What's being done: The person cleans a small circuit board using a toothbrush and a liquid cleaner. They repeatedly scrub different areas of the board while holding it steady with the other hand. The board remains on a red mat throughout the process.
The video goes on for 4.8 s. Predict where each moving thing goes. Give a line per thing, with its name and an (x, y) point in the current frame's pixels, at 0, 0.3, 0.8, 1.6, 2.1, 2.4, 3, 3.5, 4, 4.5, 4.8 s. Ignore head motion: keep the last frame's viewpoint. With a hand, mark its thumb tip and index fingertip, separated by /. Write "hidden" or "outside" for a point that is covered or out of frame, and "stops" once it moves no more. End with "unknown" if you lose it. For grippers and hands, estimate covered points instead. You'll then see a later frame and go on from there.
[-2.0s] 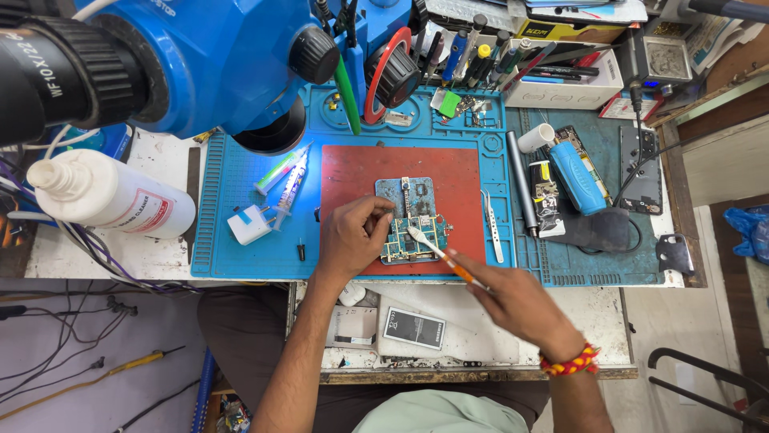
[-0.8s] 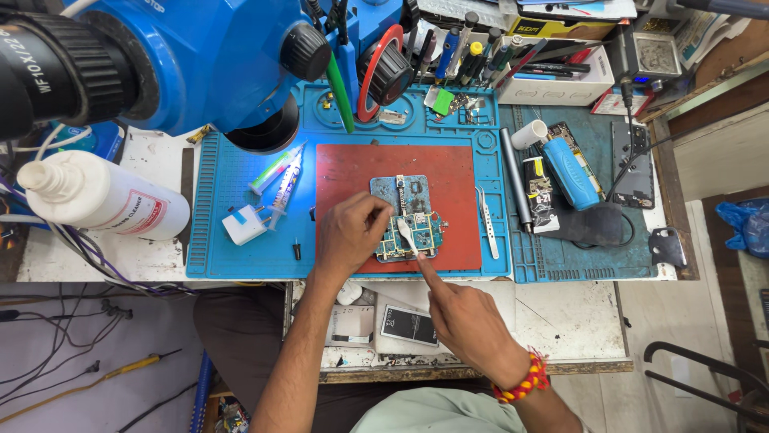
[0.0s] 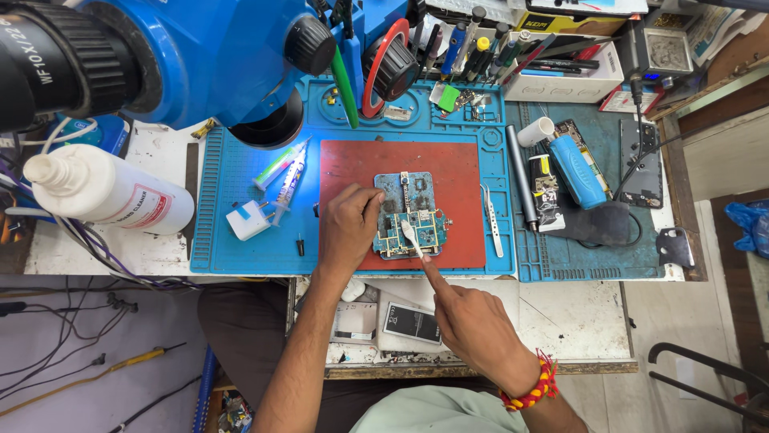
white and orange toothbrush: (421, 253) (421, 250) (419, 244) (420, 252) (417, 245) (419, 247) (423, 252) (432, 241) (444, 227) (442, 221) (440, 221)
left hand: (382, 195)/(380, 193) (380, 197)/(380, 192) (374, 193)/(374, 186) (395, 212)/(389, 211) (389, 211)/(388, 201) stops
right hand: (441, 307)/(429, 254) (440, 305)/(429, 252) (435, 294)/(427, 244) (439, 307)/(428, 251) (432, 291)/(425, 243) (435, 293)/(427, 243) (448, 305)/(429, 250) (475, 277)/(438, 240) (471, 241)/(454, 226) (458, 226)/(451, 216) (458, 226)/(449, 217)

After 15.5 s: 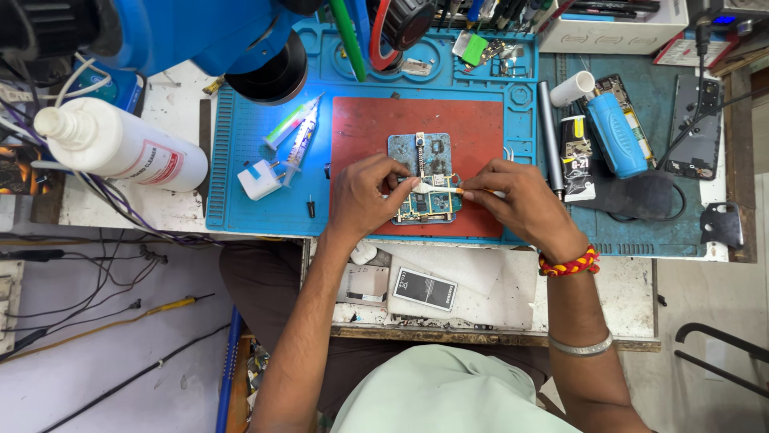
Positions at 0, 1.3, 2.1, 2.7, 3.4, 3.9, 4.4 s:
white and orange toothbrush: (452, 190) (457, 195) (447, 194) (447, 195) (450, 194) (457, 196) (457, 207)
left hand: (416, 180)/(404, 179) (409, 168)/(401, 172) stops
right hand: (468, 197)/(464, 189) (499, 214)/(464, 191) (484, 212)/(458, 191) (478, 211)/(457, 191) (477, 208)/(460, 191) (486, 210)/(465, 193) (486, 229)/(461, 203)

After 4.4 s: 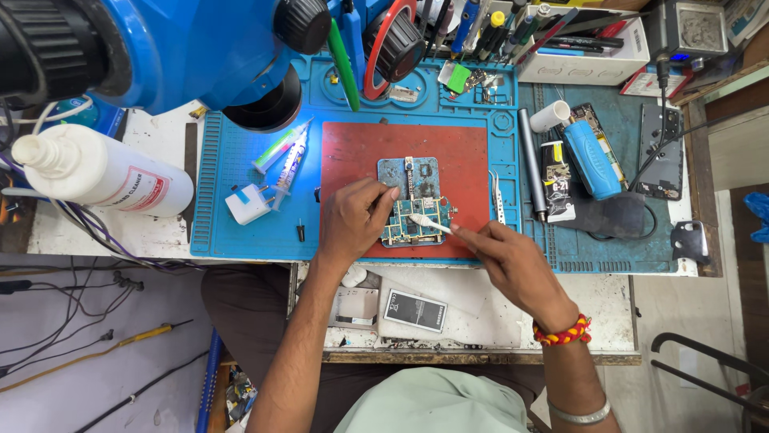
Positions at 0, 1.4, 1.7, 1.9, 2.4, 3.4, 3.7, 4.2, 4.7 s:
white and orange toothbrush: (447, 230) (431, 236) (425, 234) (430, 234) (438, 226) (440, 212) (442, 211) (438, 211) (435, 210)
right hand: (476, 250)/(451, 226) (467, 252)/(434, 232) (464, 251)/(431, 230) (450, 249)/(433, 231) (460, 237)/(438, 221) (461, 223)/(442, 207) (459, 221)/(445, 207) (463, 225)/(442, 208) (457, 223)/(437, 206)

